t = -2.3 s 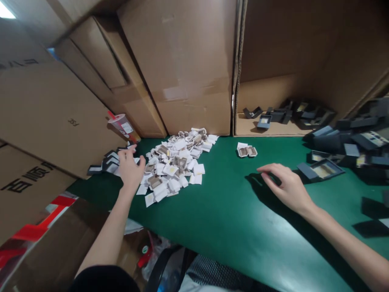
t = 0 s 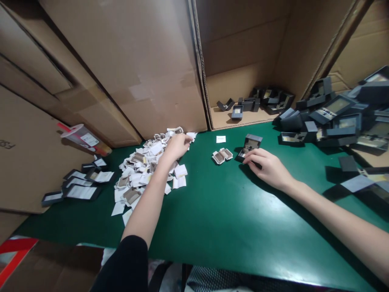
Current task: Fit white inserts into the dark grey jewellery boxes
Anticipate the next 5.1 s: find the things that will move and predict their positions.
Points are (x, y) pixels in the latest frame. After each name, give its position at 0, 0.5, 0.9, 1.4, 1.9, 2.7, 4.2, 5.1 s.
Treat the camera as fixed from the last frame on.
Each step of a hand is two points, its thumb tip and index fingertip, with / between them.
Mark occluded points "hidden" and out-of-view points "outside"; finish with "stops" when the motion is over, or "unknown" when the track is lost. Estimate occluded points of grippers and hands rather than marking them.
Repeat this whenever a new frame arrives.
dark grey hinged jewellery box: (250, 148) (248, 149) (239, 153) (239, 153) (243, 150) (239, 159) (240, 158) (244, 161)
small white card insert: hidden hidden (173, 134) (209, 142) (239, 164) (239, 160) (238, 158) (244, 162)
left hand: (189, 144)/(194, 141) (180, 143)/(181, 133) (173, 137)/(175, 129) (199, 139)/(203, 144) (231, 163)/(236, 167) (241, 175)/(237, 143) (242, 175)/(238, 143) (244, 178)/(240, 144)
right hand: (250, 162)/(244, 165) (250, 164)/(244, 167) (247, 166)/(242, 171) (248, 165)/(240, 165) (244, 161)/(245, 157) (246, 164)/(245, 165) (250, 163)/(238, 163) (247, 164)/(243, 165)

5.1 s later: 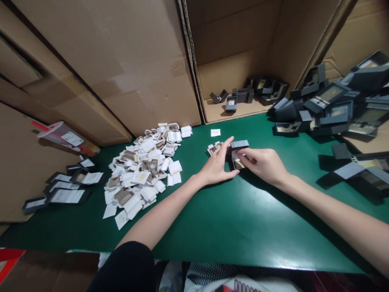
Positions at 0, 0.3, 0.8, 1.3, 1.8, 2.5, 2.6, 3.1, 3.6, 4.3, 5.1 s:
dark grey hinged jewellery box: (239, 154) (241, 155) (243, 154) (248, 151) (247, 149) (249, 140) (249, 140) (249, 140) (249, 140) (249, 140) (244, 141)
white folded tray insert: (215, 148) (215, 148) (215, 148) (220, 148) (217, 139) (237, 148) (238, 148) (234, 161) (236, 158) (248, 143) (252, 148)
small white card insert: (239, 155) (240, 155) (241, 156) (245, 151) (244, 152) (250, 148) hidden hidden hidden hidden hidden
left hand: (240, 172)/(235, 137) (241, 173)/(237, 138) (244, 172)/(240, 140) (218, 155)/(223, 145) (219, 142)/(219, 134) (237, 146)/(236, 139) (239, 147)/(237, 140) (225, 140)/(241, 148) (226, 143)/(235, 148) (235, 162)/(243, 157) (234, 164)/(242, 156)
right hand: (242, 157)/(238, 158) (244, 158)/(241, 158) (245, 160)/(244, 157) (248, 155)/(246, 150) (248, 151)/(243, 150) (240, 158)/(240, 145) (241, 158)/(240, 146) (238, 168)/(233, 158) (240, 164)/(235, 155) (251, 148)/(245, 140) (254, 152)/(248, 145)

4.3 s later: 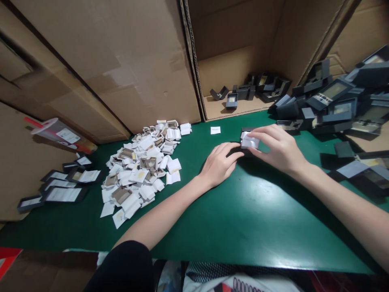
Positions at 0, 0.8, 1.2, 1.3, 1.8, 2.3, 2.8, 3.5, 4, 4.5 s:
dark grey hinged jewellery box: (247, 136) (245, 138) (244, 138) (244, 137) (238, 138) (237, 144) stops
white folded tray insert: (250, 141) (254, 146) (251, 148) (251, 147) (243, 145) (241, 152) (240, 152) (241, 150) (241, 153) (239, 154)
left hand: (235, 160)/(244, 155) (234, 162)/(242, 154) (234, 162)/(244, 154) (234, 162)/(244, 154) (233, 161)/(241, 156) (238, 158)/(233, 162) (236, 158)/(233, 156) (236, 159)/(235, 161) (237, 159)/(236, 155) (238, 159)/(239, 149)
right hand: (252, 146)/(246, 138) (255, 150)/(248, 143) (253, 152)/(246, 145) (252, 152)/(245, 145) (248, 153)/(241, 148) (245, 158)/(241, 150) (241, 157)/(240, 149) (246, 155)/(237, 150) (243, 159)/(237, 152) (241, 158)/(236, 150)

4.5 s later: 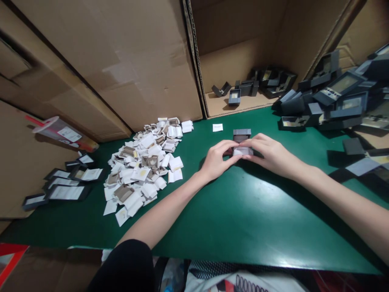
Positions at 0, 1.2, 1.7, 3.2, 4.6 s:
white folded tray insert: (243, 152) (239, 155) (236, 156) (236, 156) (253, 150)
left hand: (241, 156)/(242, 147) (239, 157)/(239, 158) (239, 157)/(241, 154) (237, 172)/(242, 157) (256, 165)/(266, 148)
right hand: (245, 156)/(239, 147) (247, 154)/(245, 153) (246, 153)/(244, 155) (255, 150)/(243, 156) (225, 135)/(216, 132)

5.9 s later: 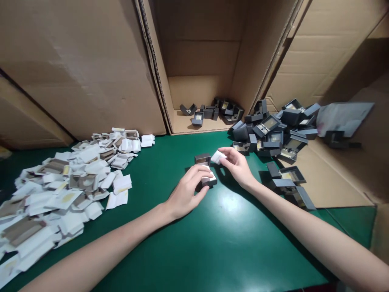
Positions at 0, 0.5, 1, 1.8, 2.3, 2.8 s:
dark grey hinged jewellery box: (205, 170) (201, 168) (210, 173) (212, 173) (212, 173) (214, 175)
white folded tray insert: (208, 175) (204, 172) (212, 175) (214, 177) (215, 177) (217, 180)
flat white lid insert: (218, 157) (214, 159) (211, 163) (210, 166) stops
left hand: (206, 186)/(214, 180) (204, 182)/(207, 174) (208, 185)/(213, 181) (209, 187)/(214, 186) (210, 187)/(215, 188) (211, 191)/(218, 191)
right hand: (219, 159)/(218, 153) (219, 158)/(219, 155) (220, 161)/(217, 157) (215, 166)/(211, 161) (213, 167)/(211, 160) (213, 168)/(212, 163)

